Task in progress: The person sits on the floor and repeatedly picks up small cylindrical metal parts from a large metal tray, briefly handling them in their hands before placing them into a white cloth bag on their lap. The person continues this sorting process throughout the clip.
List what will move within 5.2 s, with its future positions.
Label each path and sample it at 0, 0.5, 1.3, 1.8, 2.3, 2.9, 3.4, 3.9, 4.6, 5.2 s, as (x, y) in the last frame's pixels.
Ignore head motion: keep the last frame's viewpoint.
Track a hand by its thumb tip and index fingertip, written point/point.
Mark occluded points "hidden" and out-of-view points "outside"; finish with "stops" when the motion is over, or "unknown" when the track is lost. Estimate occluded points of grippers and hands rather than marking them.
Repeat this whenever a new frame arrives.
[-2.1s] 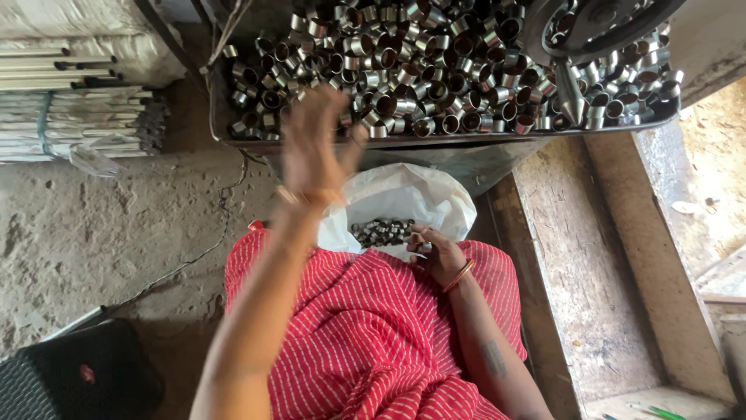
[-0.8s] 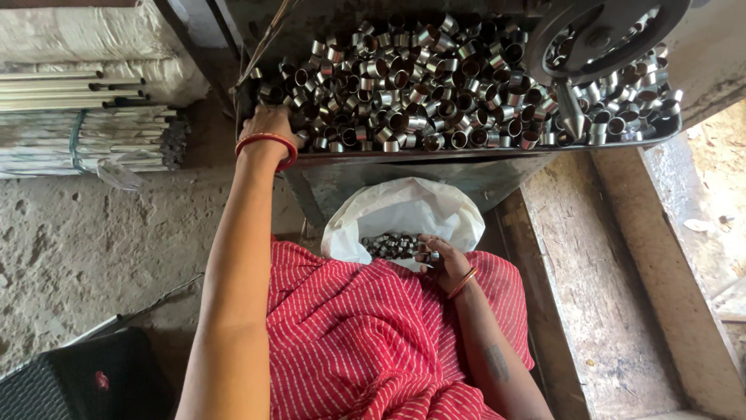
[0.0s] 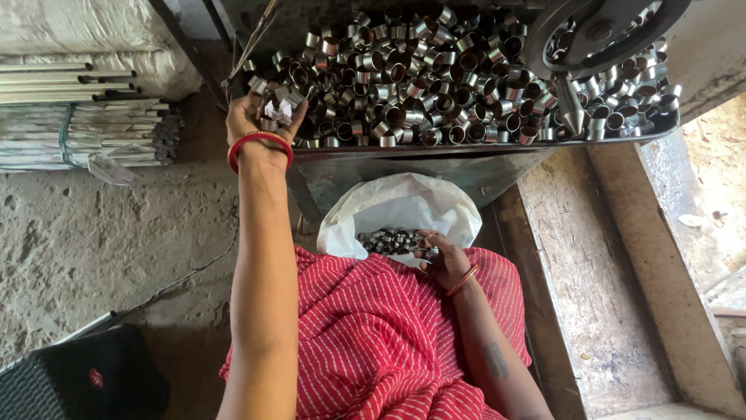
handful of shiny metal rings: (275, 103) (382, 183) (410, 217) (403, 220) (395, 222) hidden hidden hidden hidden hidden
left hand: (245, 93)/(260, 85) (358, 181)/(374, 152) (397, 238)/(412, 203) (387, 240)/(407, 208) (394, 235)/(394, 211) (419, 240)/(404, 219) (424, 260)/(410, 238) (414, 261)/(408, 239) (409, 251)/(410, 236) (318, 236)/(320, 229)
right hand: (431, 235)/(422, 232) (433, 236)/(423, 231) (436, 233)/(427, 231) (437, 235)/(426, 231) (436, 235)/(425, 231) (431, 235)/(416, 235) (423, 238)/(411, 237) (420, 242)/(409, 238) (419, 245)/(411, 235) (418, 248)/(412, 237)

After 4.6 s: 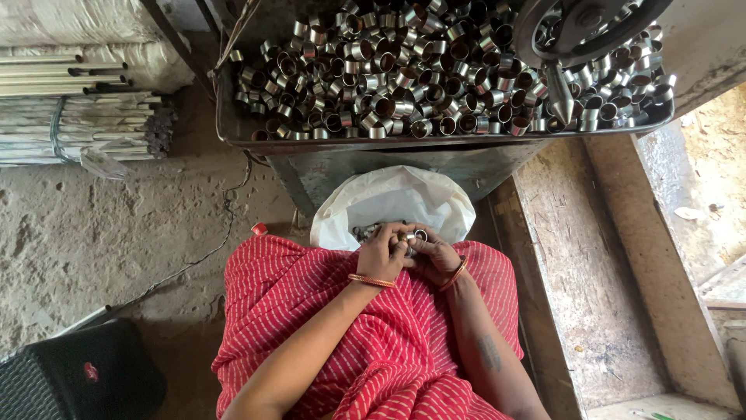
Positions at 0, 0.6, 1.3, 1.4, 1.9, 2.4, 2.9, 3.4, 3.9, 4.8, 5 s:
handful of shiny metal rings: hidden hidden hidden hidden hidden (260, 80) (321, 130) (372, 200) (375, 215) (395, 225) (398, 226)
left hand: (403, 244)/(404, 229) (312, 229)/(314, 222) (260, 84)/(253, 50) (263, 81)/(251, 49) (263, 100)/(255, 75) (262, 87)/(255, 69) (330, 139)/(324, 121) (362, 211)/(374, 185) (363, 216)/(377, 194) (395, 223)/(393, 217) (397, 226)/(397, 220)
right hand: (414, 239)/(405, 228) (412, 242)/(406, 230) (419, 231)/(408, 226) (420, 230)/(408, 224) (421, 229)/(408, 224) (419, 231)/(408, 225) (424, 228)/(405, 223) (426, 227)/(410, 223) (425, 236)/(416, 221) (425, 231)/(414, 222) (416, 231)/(406, 222)

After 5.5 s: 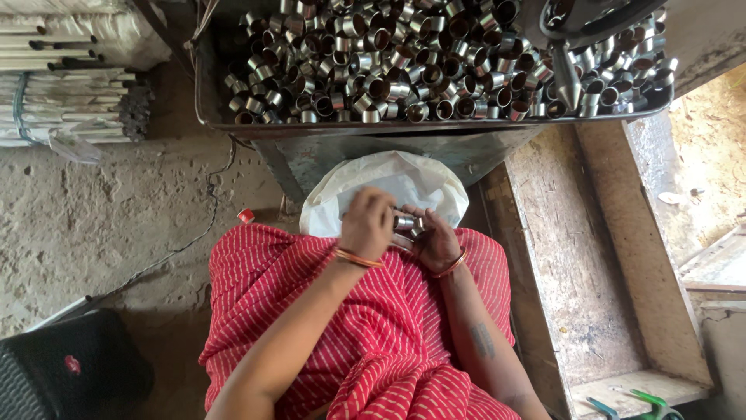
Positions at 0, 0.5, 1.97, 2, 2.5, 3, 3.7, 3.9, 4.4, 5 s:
small bunch of shiny metal rings: (408, 224) (403, 225) (416, 225) (416, 225) (416, 223) (415, 227) (386, 257) (386, 255) (390, 246) (394, 234)
left hand: (386, 202)/(387, 200) (272, 117)/(244, 81) (384, 222)/(386, 215) (382, 220)/(385, 214) (368, 215)/(371, 209) (375, 220)/(377, 212) (302, 109)/(254, 59) (290, 120)/(250, 76) (265, 114)/(251, 91) (282, 105)/(284, 94)
right hand: (431, 206)/(405, 205) (425, 205)/(400, 208) (417, 225)/(406, 206) (419, 224)/(407, 205) (418, 221)/(409, 206) (419, 222)/(411, 208) (383, 270)/(368, 259) (383, 263)/(371, 253) (391, 247)/(381, 237) (399, 227)/(387, 219)

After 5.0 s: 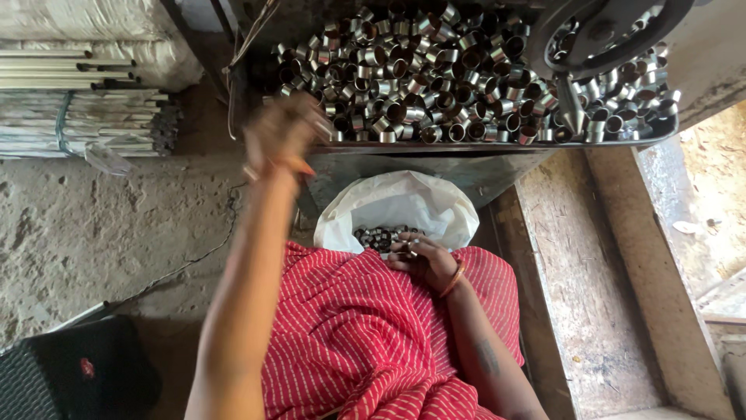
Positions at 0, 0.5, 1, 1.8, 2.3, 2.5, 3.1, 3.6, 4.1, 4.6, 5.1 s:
small bunch of shiny metal rings: (408, 250) (416, 261) (423, 259) (438, 249) (428, 250) (431, 250) (430, 245) hidden hidden hidden hidden
handful of shiny metal rings: (310, 120) (406, 243) hidden hidden hidden hidden hidden hidden hidden hidden hidden
handful of shiny metal rings: hidden hidden hidden (333, 130) (414, 236) (418, 232) hidden hidden hidden hidden hidden
left hand: (311, 122)/(313, 112) (405, 232)/(406, 229) (310, 128)/(282, 85) (322, 123)/(322, 118) (404, 233)/(414, 220) (409, 232)/(420, 219) (400, 207)/(405, 205) (346, 146)/(292, 94) (317, 136)/(301, 109) (297, 120)/(291, 97) (304, 136)/(295, 115)
right hand: (413, 243)/(401, 235) (417, 242)/(404, 240) (423, 243)/(412, 240) (447, 225)/(423, 225) (445, 230)/(417, 227) (446, 229)/(420, 227) (442, 223)/(425, 216) (413, 237)/(410, 230) (410, 247)/(411, 236) stops

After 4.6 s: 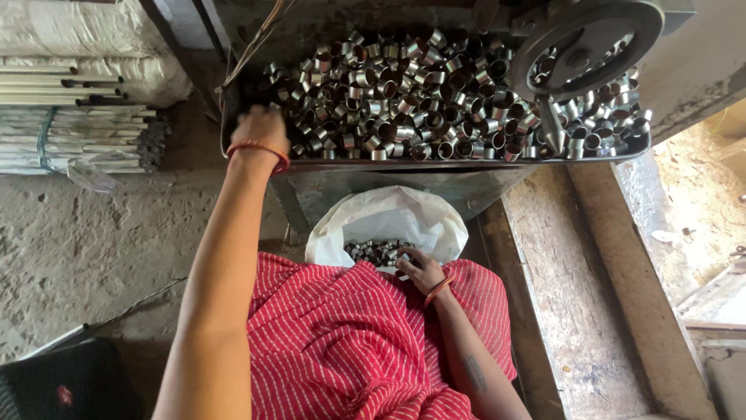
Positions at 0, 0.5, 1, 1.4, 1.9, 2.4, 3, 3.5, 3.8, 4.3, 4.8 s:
handful of shiny metal rings: hidden hidden (266, 114) (331, 190) (381, 227) (383, 237) hidden hidden hidden hidden hidden
left hand: (282, 141)/(276, 118) (289, 155)/(280, 136) (274, 125)/(268, 109) (315, 179)/(328, 171) (360, 220)/(384, 215) (389, 239)/(390, 236) (393, 227)/(394, 227) (381, 182)/(388, 182) (335, 140)/(288, 105) (294, 157)/(272, 114) (269, 123)/(272, 111)
right hand: (399, 260)/(400, 252) (398, 262)/(399, 253) (402, 260)/(401, 251) (412, 256)/(405, 248) (420, 251)/(412, 244) (559, 228)/(564, 231) outside outside/(736, 18) (681, 79)/(683, 82) (417, 245)/(414, 241) (409, 262)/(395, 263)

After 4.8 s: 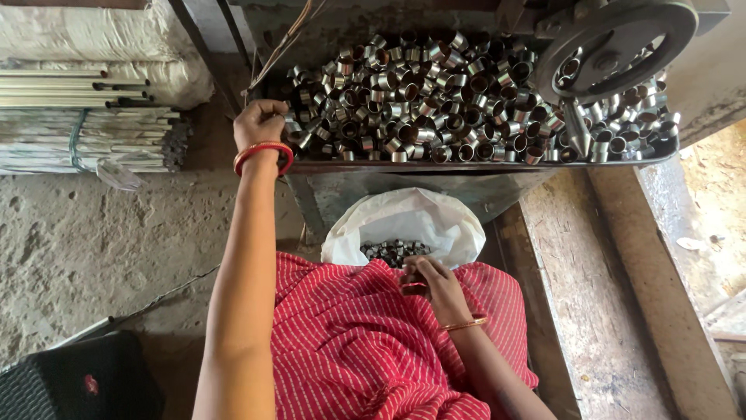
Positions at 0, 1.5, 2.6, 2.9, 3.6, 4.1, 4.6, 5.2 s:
small bunch of shiny metal rings: (414, 283) (422, 279) (421, 282) (421, 281) (425, 275) (417, 267) (414, 268) (410, 270)
handful of shiny metal rings: hidden hidden (350, 162) (389, 222) (408, 248) hidden hidden hidden
left hand: (286, 119)/(289, 108) (303, 143)/(296, 105) (342, 151)/(346, 138) (375, 216)/(386, 201) (410, 257)/(408, 236) (367, 163)/(367, 152) (311, 156)/(307, 134) (329, 166)/(330, 137)
right hand: (421, 260)/(406, 261) (424, 257)/(410, 265) (424, 256)/(408, 262) (426, 257)/(409, 263) (437, 252)/(412, 247) (441, 250)/(411, 244) (436, 250)/(408, 247) (425, 256)/(408, 245)

